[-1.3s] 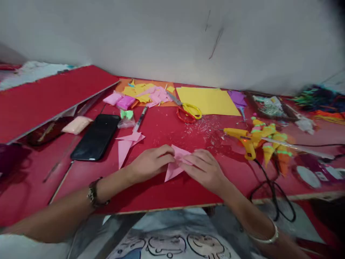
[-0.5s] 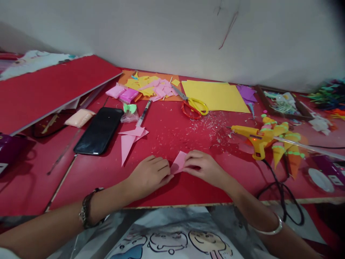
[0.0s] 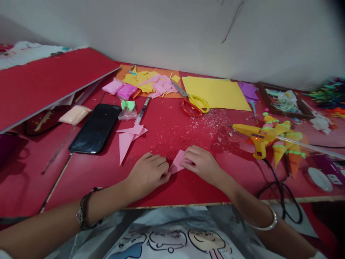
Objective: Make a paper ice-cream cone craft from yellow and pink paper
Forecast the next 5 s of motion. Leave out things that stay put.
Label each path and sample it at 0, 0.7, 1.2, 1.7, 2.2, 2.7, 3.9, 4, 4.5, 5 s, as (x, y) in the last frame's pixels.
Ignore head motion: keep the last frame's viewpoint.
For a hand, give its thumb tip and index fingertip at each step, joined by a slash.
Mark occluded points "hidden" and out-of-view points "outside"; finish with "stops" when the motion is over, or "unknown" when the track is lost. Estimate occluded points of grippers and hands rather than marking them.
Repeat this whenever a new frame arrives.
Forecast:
pink paper cone: (178, 161) (177, 163) (178, 161) (176, 161) (176, 161) (176, 160) (181, 155) stops
left hand: (169, 170)/(163, 174) (160, 174)/(167, 167) (167, 177)/(169, 170) (164, 173)/(158, 175) (163, 174)/(153, 178) (166, 172)/(158, 174) (171, 192)/(179, 164) (170, 195)/(179, 165) (169, 194)/(178, 162) (154, 192)/(166, 163)
right hand: (180, 164)/(187, 164) (180, 161)/(187, 162) (182, 169)/(181, 164) (181, 169)/(181, 167) (180, 164)/(184, 164) (180, 164)/(183, 163) (181, 160)/(184, 161) (181, 159)/(184, 160) stops

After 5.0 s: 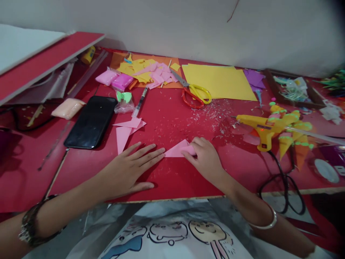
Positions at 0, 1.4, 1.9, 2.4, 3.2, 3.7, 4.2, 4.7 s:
pink paper cone: (180, 150) (182, 150) (182, 150) (181, 141) (183, 147) stops
yellow hot glue gun: (261, 127) (261, 127) (261, 127) (261, 127) (261, 127) (275, 126) (223, 151) (213, 154)
left hand: (154, 186)/(166, 157) (149, 185)/(163, 157) (153, 176)/(164, 157) (172, 174)/(183, 151) (172, 177)/(185, 148) (169, 179)/(184, 154) (169, 177)/(183, 152) (167, 178)/(182, 154)
right hand: (183, 151)/(189, 151) (203, 170)/(193, 158) (189, 159)/(184, 141) (190, 146)/(186, 148) (259, 145)/(276, 138) (259, 140)/(269, 139) (218, 161)/(228, 155) (217, 161)/(219, 153)

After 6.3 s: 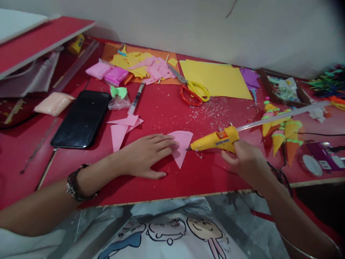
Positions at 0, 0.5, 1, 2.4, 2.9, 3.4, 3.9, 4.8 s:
pink paper cone: (182, 145) (181, 146) (182, 146) (179, 147) (180, 145) (182, 121) (176, 134) (183, 124)
yellow hot glue gun: (219, 140) (221, 134) (223, 130) (248, 121) stops
left hand: (166, 174)/(177, 150) (166, 173)/(177, 152) (166, 173)/(178, 153) (175, 150)/(173, 131) (171, 142)/(170, 141) (173, 119)/(171, 105) (172, 127)/(171, 108) (180, 129)/(178, 133)
right hand: (226, 149)/(226, 148) (226, 144)/(226, 140) (226, 140)/(228, 138) (243, 134)/(244, 133) (232, 149)/(229, 146) (200, 134)/(196, 126) (178, 135)/(172, 123) (183, 127)/(181, 132)

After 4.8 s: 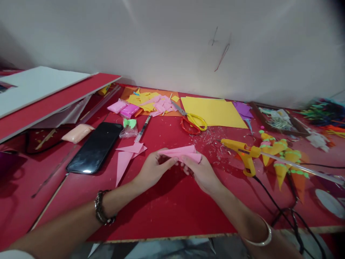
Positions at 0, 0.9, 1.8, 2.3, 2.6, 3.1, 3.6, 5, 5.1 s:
pink paper cone: (182, 153) (180, 153) (180, 154) (181, 154) (182, 154) (182, 150) (183, 154) (167, 143) (168, 144)
left hand: (179, 159)/(178, 161) (167, 148)/(171, 161) (159, 141)/(162, 148) (164, 148)/(166, 146) (164, 146)/(165, 149) (163, 147)/(158, 155) (172, 161)/(159, 169) (166, 149)/(165, 157) (165, 150)/(163, 158)
right hand: (182, 157)/(181, 160) (181, 159)/(180, 163) (182, 159)/(182, 164) (182, 159)/(184, 165) (183, 159)/(182, 161) (188, 154)/(189, 159) (186, 156)/(190, 165) (187, 121)/(190, 119) (185, 121)/(188, 118)

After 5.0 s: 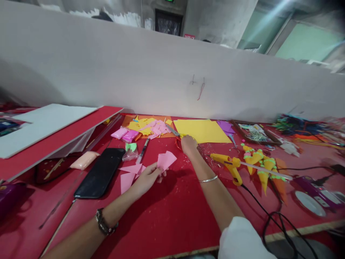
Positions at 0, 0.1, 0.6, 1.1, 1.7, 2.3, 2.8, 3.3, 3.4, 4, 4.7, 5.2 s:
pink paper cone: (165, 161) (166, 162) (163, 148) (154, 121) (156, 124) (163, 131) (164, 133) (168, 140) (168, 141) (165, 144) (149, 122) (136, 127)
scissors with yellow and red handles: (180, 136) (180, 136) (185, 138) (186, 148) (188, 163) (189, 164) (189, 165) (189, 165) (189, 166) (187, 170) (181, 173) (182, 170)
left hand: (165, 167)/(165, 174) (164, 167)/(163, 175) (163, 151)/(157, 160) (154, 127)/(151, 137) (156, 130)/(152, 139) (164, 137)/(154, 145) (165, 138)/(155, 146) (169, 145)/(157, 150) (169, 145)/(158, 151) (171, 145)/(170, 150) (155, 118)/(153, 118) (142, 132)/(142, 132)

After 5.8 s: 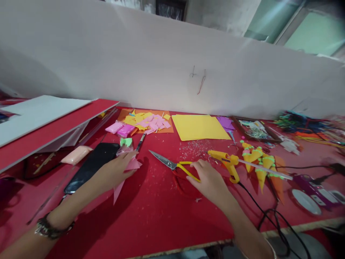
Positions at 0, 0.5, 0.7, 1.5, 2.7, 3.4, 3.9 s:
yellow hot glue gun: (226, 160) (226, 160) (229, 159) (251, 161) stops
scissors with yellow and red handles: (177, 167) (179, 169) (179, 168) (177, 154) (186, 138) (183, 133) (180, 134)
yellow paper sheet: (200, 127) (200, 127) (200, 127) (200, 127) (200, 113) (208, 96) (161, 175)
left hand: (135, 167)/(138, 153) (147, 175)/(155, 157) (168, 199)/(182, 170) (183, 178)/(181, 173) (184, 133)/(179, 140) (194, 142)/(194, 142) (135, 151)/(132, 130)

